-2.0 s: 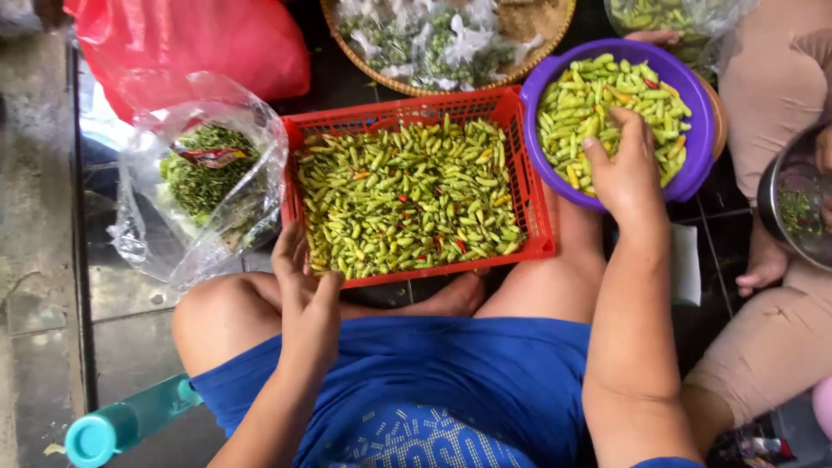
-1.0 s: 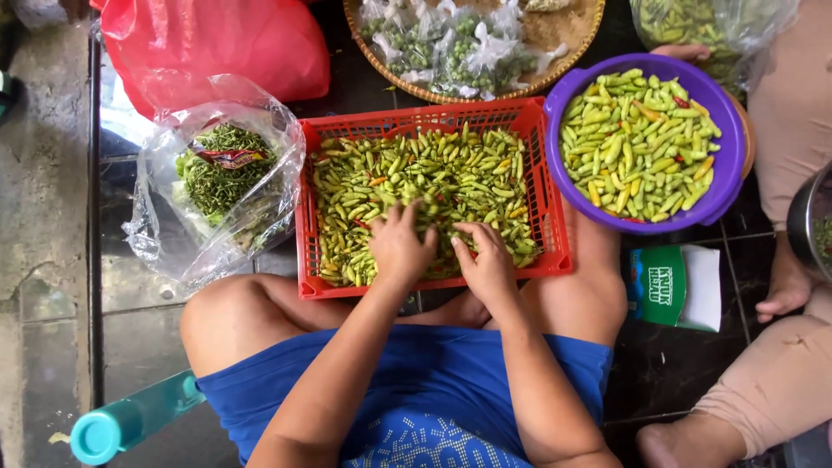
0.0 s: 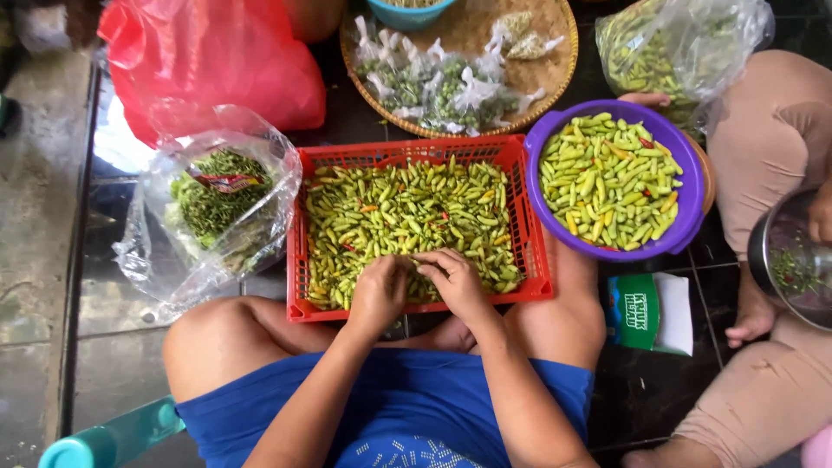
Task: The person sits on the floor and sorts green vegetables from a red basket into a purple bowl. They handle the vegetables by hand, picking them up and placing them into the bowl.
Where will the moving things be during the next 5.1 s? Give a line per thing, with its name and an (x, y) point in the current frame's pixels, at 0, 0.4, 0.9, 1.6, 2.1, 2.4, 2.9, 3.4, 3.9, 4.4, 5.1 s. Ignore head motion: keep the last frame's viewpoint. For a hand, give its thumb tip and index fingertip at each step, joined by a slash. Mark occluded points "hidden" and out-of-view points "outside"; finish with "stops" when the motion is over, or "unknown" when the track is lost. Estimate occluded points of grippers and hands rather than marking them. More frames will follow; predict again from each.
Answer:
handful of green chilies: (415, 261) (417, 262) (452, 250) (415, 275) (415, 277) (411, 281) (427, 275) (422, 266) (418, 257) (417, 271) (432, 268)
left hand: (404, 271)/(409, 269) (413, 267)/(413, 263) (386, 258)/(395, 254) (383, 283)/(389, 274) (411, 285)/(413, 278) (401, 280)/(406, 280) (395, 281)/(400, 286) (396, 254)/(399, 258) (389, 264)/(393, 267) (411, 279)/(412, 277) (374, 261)/(379, 268)
right hand: (417, 268)/(414, 259) (426, 261)/(419, 255) (462, 243)/(451, 245) (418, 275)/(410, 262) (417, 272)/(416, 269) (415, 274)/(412, 272) (435, 264)/(428, 265) (441, 257)/(437, 260) (414, 255)/(413, 247) (422, 262)/(418, 263) (418, 267)/(410, 263)

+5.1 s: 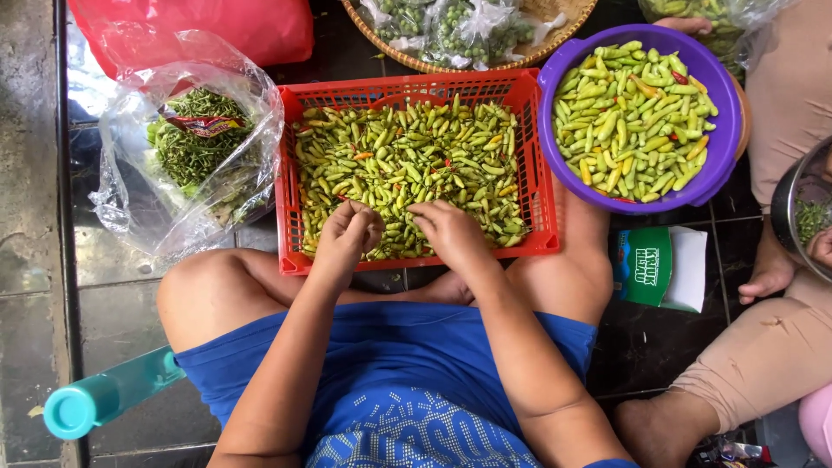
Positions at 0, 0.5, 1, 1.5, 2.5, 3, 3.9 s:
handful of green chilies: (434, 221) (445, 219) (448, 229) (420, 240) (451, 230) (452, 228) (482, 219)
left hand: (370, 213)/(376, 220) (380, 201)/(386, 201) (403, 207)/(397, 205) (409, 242)/(410, 238) (406, 212)/(388, 204) (393, 204)/(389, 201) (433, 242)/(417, 229)
right hand: (418, 220)/(410, 215) (446, 204)/(435, 202) (443, 201)/(440, 196) (421, 222)/(418, 228) (445, 204)/(440, 201) (449, 203)/(445, 200) (488, 188)/(475, 191)

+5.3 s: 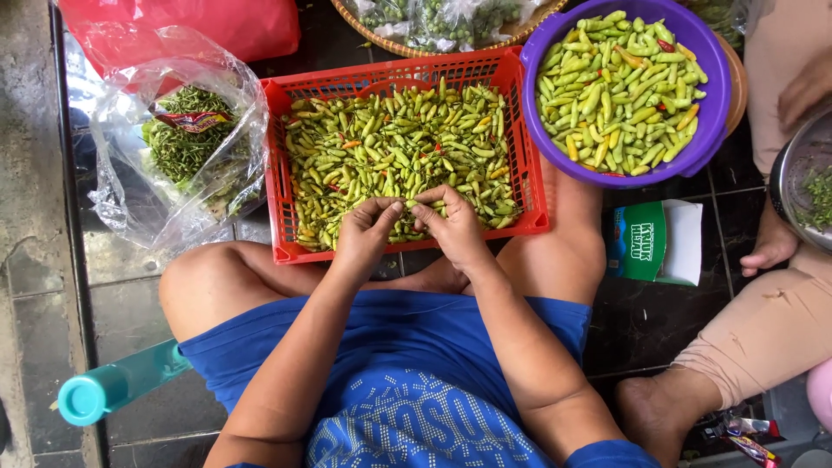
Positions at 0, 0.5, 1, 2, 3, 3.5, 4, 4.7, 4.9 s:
handful of green chilies: (415, 207) (412, 208) (465, 204) (430, 210) (450, 214) (458, 210) (451, 208) (426, 210) (427, 222)
left hand: (402, 202)/(406, 202) (398, 205)/(401, 210) (368, 210)/(373, 207) (419, 208)/(420, 218) (402, 223)/(411, 228) (351, 184)/(364, 173) (369, 179)/(367, 172) (402, 221)/(400, 225) (403, 225)/(403, 236)
right hand: (413, 206)/(415, 198) (413, 205)/(412, 199) (462, 177)/(456, 176) (422, 216)/(421, 200) (447, 184)/(442, 203) (455, 183)/(446, 187) (444, 184)/(440, 187) (416, 211)/(413, 197) (414, 219)/(413, 221)

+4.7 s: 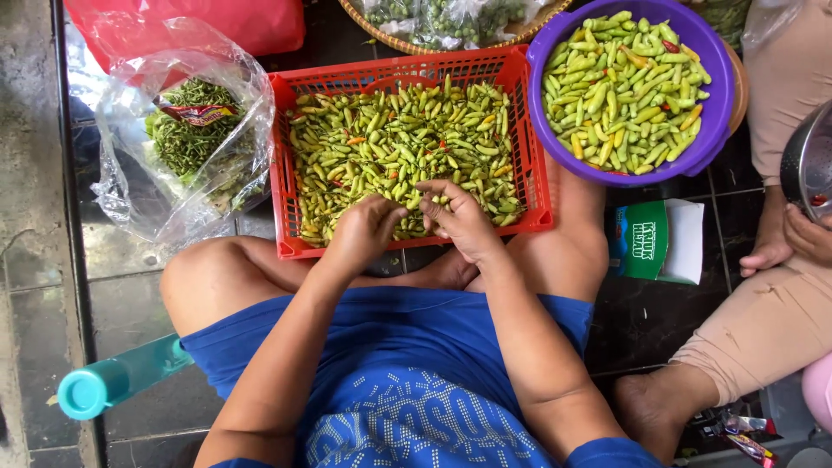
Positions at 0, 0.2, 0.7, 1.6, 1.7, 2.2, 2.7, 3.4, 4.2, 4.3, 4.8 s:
handful of green chilies: (429, 202) (430, 213) (446, 212) (463, 198) (461, 200) (424, 210) (421, 216) (454, 207) (435, 215) (437, 219) (467, 204)
left hand: (405, 212)/(403, 217) (407, 216)/(406, 227) (390, 201)/(397, 218) (391, 167)/(392, 165) (382, 166)/(385, 163) (406, 200)/(398, 204) (397, 203)/(397, 218) (383, 155)/(370, 162) (418, 218)/(416, 215) (419, 220)/(420, 219) (375, 196)/(384, 202)
right hand: (419, 202)/(417, 189) (418, 211)/(416, 212) (446, 184)/(437, 200) (457, 174)/(453, 174) (456, 175)/(451, 176) (417, 206)/(417, 194) (410, 221)/(407, 212) (453, 184)/(435, 176) (427, 201)/(423, 201) (432, 199)/(426, 205) (465, 175)/(456, 183)

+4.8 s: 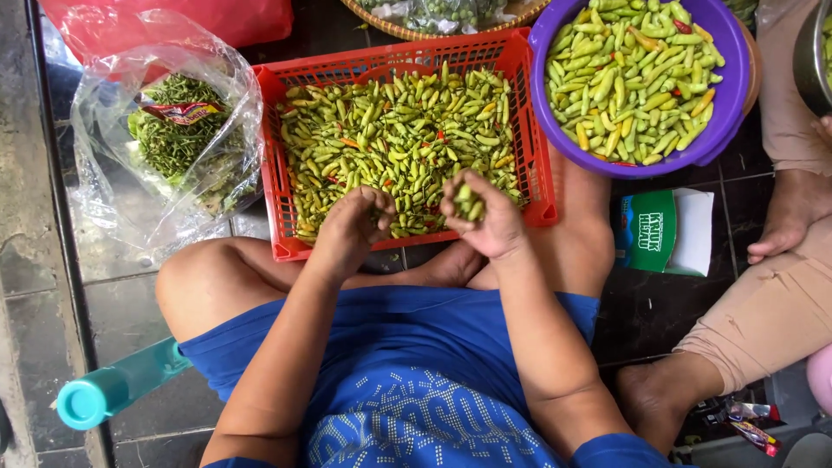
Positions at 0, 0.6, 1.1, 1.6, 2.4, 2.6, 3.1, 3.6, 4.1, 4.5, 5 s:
handful of green chilies: (468, 203) (458, 199) (447, 207) (434, 218) (436, 215) (434, 217) (442, 213) (442, 210) (440, 216) (441, 217) (433, 222)
left hand: (371, 196)/(380, 202) (425, 193)/(408, 185) (413, 204)/(415, 211) (420, 212)/(409, 210) (397, 219)/(405, 226) (402, 224)/(408, 228) (284, 172)/(293, 181) (150, 133)/(105, 91) (411, 225)/(409, 217) (427, 209)/(423, 199) (416, 221)/(411, 209)
right hand: (465, 172)/(456, 181) (461, 170)/(446, 174) (442, 180)/(431, 184) (406, 222)/(414, 224) (407, 220)/(409, 210) (401, 224)/(406, 209) (435, 190)/(433, 190) (440, 187)/(426, 190) (436, 185)/(426, 192) (440, 184)/(431, 192) (423, 201)/(419, 199)

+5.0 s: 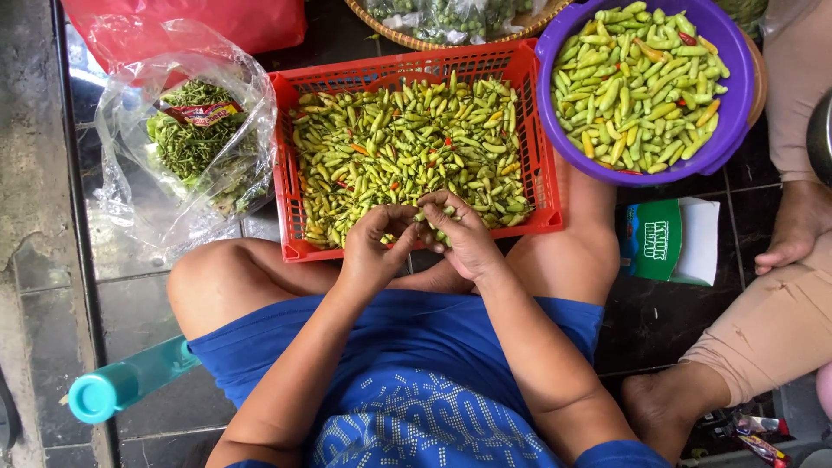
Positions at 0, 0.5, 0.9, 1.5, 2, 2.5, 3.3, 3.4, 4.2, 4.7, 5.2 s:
single green chili: hidden hidden hidden hidden hidden hidden hidden hidden (379, 208) (380, 219) (384, 230)
left hand: (419, 225)/(415, 213) (414, 230)/(413, 217) (412, 226)/(415, 215) (357, 210)/(358, 209) (355, 218)/(362, 213) (357, 220)/(363, 212) (359, 211)/(358, 206) (356, 209)/(358, 207) (363, 213)/(375, 207) (382, 221)/(387, 217) (375, 226)/(379, 226)
right hand: (426, 206)/(422, 204) (421, 213)/(418, 211) (429, 210)/(421, 212) (661, 39)/(662, 39) (606, 84)/(601, 55) (583, 82)/(601, 45) (427, 168)/(428, 153) (411, 175)/(416, 157) (386, 214)/(383, 202) (375, 222)/(371, 210) (380, 231)/(376, 222)

